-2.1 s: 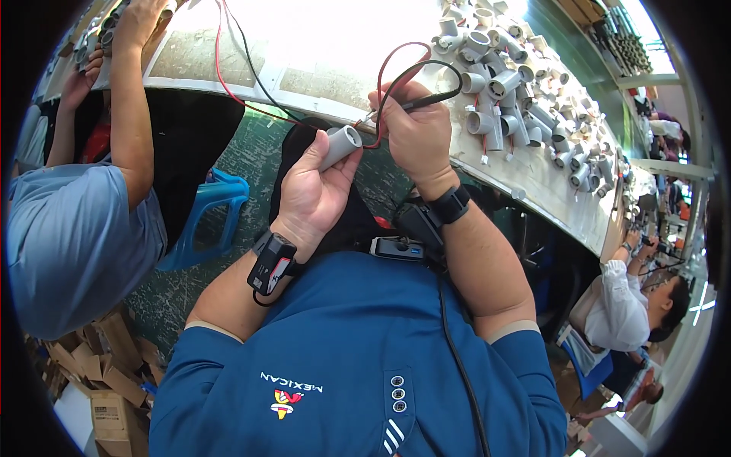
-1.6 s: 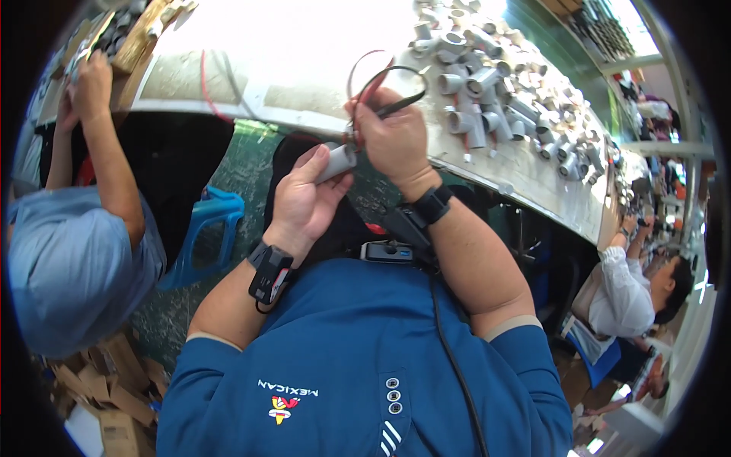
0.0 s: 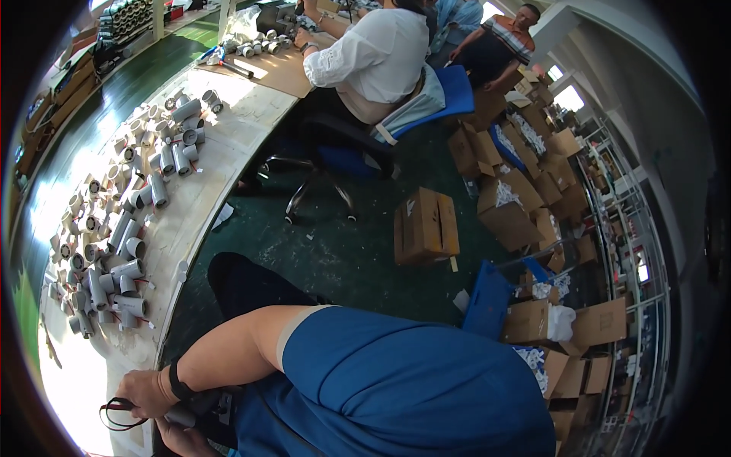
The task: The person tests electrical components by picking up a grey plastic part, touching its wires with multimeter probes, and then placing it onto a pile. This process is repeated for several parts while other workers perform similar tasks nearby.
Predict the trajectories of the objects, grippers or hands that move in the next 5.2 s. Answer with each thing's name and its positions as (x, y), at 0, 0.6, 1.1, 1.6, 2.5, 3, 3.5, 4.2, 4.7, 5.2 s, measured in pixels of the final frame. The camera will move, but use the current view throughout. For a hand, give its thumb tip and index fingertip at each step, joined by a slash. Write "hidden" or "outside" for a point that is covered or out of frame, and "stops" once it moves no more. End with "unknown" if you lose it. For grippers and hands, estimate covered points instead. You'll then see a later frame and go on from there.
red and black multimeter probes: (122, 406) (119, 351) (121, 349) (132, 348) (123, 375) (129, 371) (125, 383) (127, 383) (137, 382) (136, 390)
grey plastic tube part with wires: (180, 416) (155, 456) hidden hidden hidden hidden hidden hidden hidden hidden
grey plastic tube part with wires: hidden hidden hidden (81, 315) (166, 427) (174, 424) (171, 420) stops
left hand: (153, 411)/(156, 397) (131, 449)/(139, 440) unknown
right hand: (138, 414)/(136, 408) (121, 373)/(123, 368) (122, 365)/(122, 359) (128, 363)/(130, 358) (127, 392)/(127, 393) (133, 387)/(133, 387) (130, 398)/(131, 397) (132, 399)/(130, 398) (138, 393)/(137, 393) (142, 404)/(141, 403)

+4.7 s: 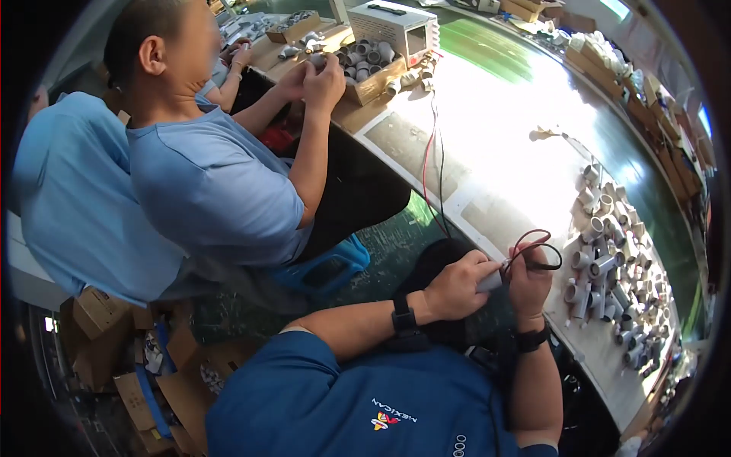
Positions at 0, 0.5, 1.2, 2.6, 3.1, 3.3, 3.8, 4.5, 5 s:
red and black multimeter probes: (525, 258) (521, 254) (551, 259) (579, 319) (573, 286) (561, 272) (537, 252) stops
grey plastic tube part with wires: (490, 280) (483, 276) (487, 261) (413, 121) (413, 121) (413, 121) (413, 121) (413, 121) hidden
grey plastic tube part with wires: hidden hidden hidden (549, 196) (494, 255) (486, 275) (487, 283) stops
left hand: (486, 290)/(500, 265) (483, 286)/(496, 258) (486, 272)/(501, 242) (546, 210)/(558, 184) (495, 260)/(506, 238) (484, 285)/(502, 256) (482, 290)/(503, 267) stops
right hand: (515, 250)/(515, 250) (507, 249)/(507, 248) (532, 247)/(533, 245) (566, 305)/(569, 302) (561, 274)/(558, 270) (547, 262)/(543, 259) (522, 246)/(518, 246) stops

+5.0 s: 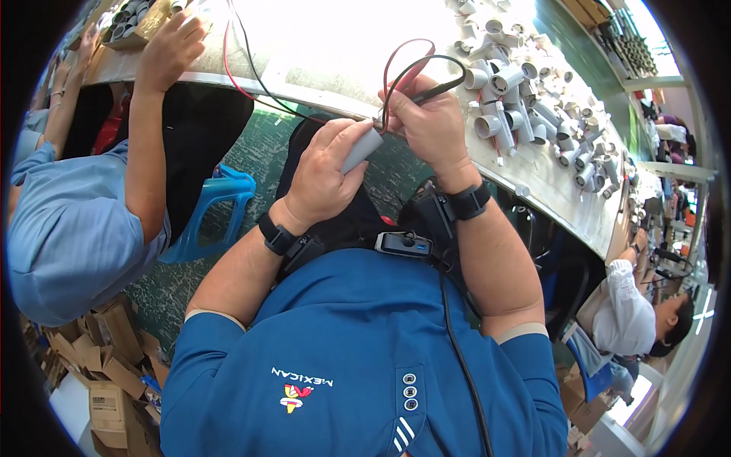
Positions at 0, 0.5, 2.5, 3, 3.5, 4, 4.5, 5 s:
red and black multimeter probes: (411, 89) (402, 89) (417, 91) (424, 90) (414, 95) (414, 93) (421, 90) (435, 80)
grey plastic tube part with wires: (361, 150) hidden hidden (362, 146) (369, 147) (366, 145) (373, 139) (380, 122)
right hand: (388, 92)/(386, 93) (376, 98)/(385, 95) (394, 89)/(396, 82) (393, 89)/(391, 82) (394, 94)/(393, 96) (387, 92)/(387, 92) (397, 90)/(395, 90) (414, 84)/(413, 83)

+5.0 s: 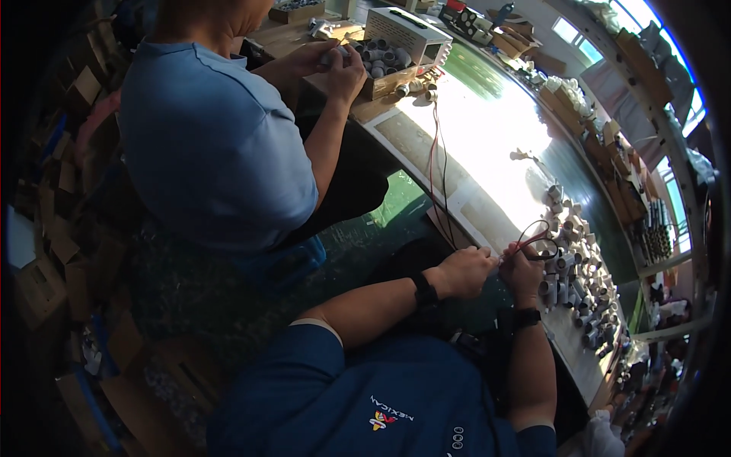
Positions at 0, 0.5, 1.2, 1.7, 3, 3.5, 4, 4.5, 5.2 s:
red and black multimeter probes: (523, 250) (524, 250) (522, 263) (516, 263) (528, 249) (522, 246) (508, 235) (509, 234) (521, 253)
grey plastic tube part with wires: (491, 264) (467, 206) (424, 128) (424, 128) hidden hidden hidden hidden hidden
short grey plastic part with wires: hidden hidden (567, 197) (562, 206) (518, 241) (517, 240) (493, 231) (491, 227) (510, 234)
left hand: (480, 277)/(493, 263) (482, 279)/(491, 267) (468, 139)/(470, 121) (544, 202)/(551, 195) (496, 249)/(497, 224) (499, 248)/(497, 222) (473, 226)/(472, 208) (473, 225)/(471, 207) (495, 241)/(492, 210)
right hand: (510, 248)/(509, 247) (513, 245)/(511, 245) (513, 256)/(515, 255) (509, 256)/(511, 254) (517, 241)/(512, 238) (512, 239)/(506, 236) (502, 233)/(500, 238) (502, 234)/(500, 238) (511, 242)/(505, 243)

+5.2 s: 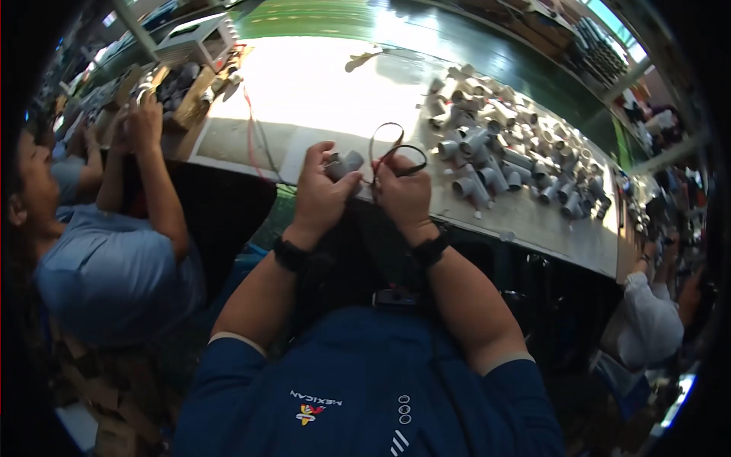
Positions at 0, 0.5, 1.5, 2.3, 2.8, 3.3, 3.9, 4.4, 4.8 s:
red and black multimeter probes: (396, 165) (412, 169) (442, 191) (383, 167) (379, 169) (380, 171) (381, 170) (370, 176) (356, 192)
short grey plastic part with wires: (344, 166) (296, 119) (274, 107) hidden hidden hidden hidden hidden hidden
grey plastic tube part with wires: hidden hidden (388, 135) (344, 224) (342, 225) (339, 224) (339, 225) (339, 228) (339, 232)
left hand: (354, 175)/(330, 145) (308, 124)/(285, 103) (376, 145)/(366, 117) (344, 202)/(358, 204) (344, 203)/(358, 207) (344, 202)/(358, 203) (344, 201)/(358, 202) (340, 198)/(357, 200) (336, 199)/(354, 201)
right hand: (375, 162)/(371, 166) (383, 164)/(383, 163) (413, 187)/(414, 183) (360, 172)/(359, 169) (358, 174)/(356, 171) (357, 177)/(358, 172) (358, 176)/(358, 170) (353, 168)/(354, 169) (352, 171)/(355, 176)

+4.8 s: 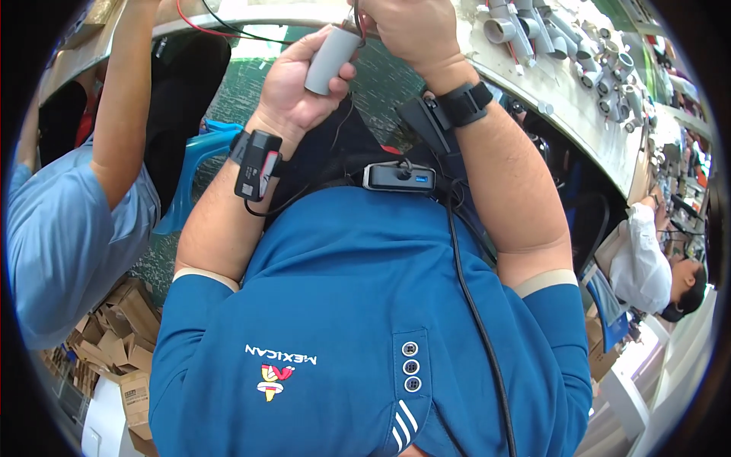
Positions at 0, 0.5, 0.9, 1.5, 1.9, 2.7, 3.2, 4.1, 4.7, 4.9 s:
red and black multimeter probes: (359, 16) (408, 4) outside (492, 34) (512, 47) outside outside outside outside outside
grey plastic tube part with wires: (331, 61) (305, 8) outside outside outside hidden hidden hidden hidden hidden
grey plastic tube part with wires: hidden hidden hidden outside outside (331, 68) (333, 68) (343, 67) stops
left hand: (324, 29)/(352, 31) outside outside outside outside (328, 30)/(346, 39) (332, 31)/(346, 40) (355, 23)/(362, 42) (361, 22)/(368, 35) (360, 24)/(364, 36)
right hand: outside outside outside (459, 24)/(459, 18) (470, 28)/(470, 21) outside outside outside outside outside

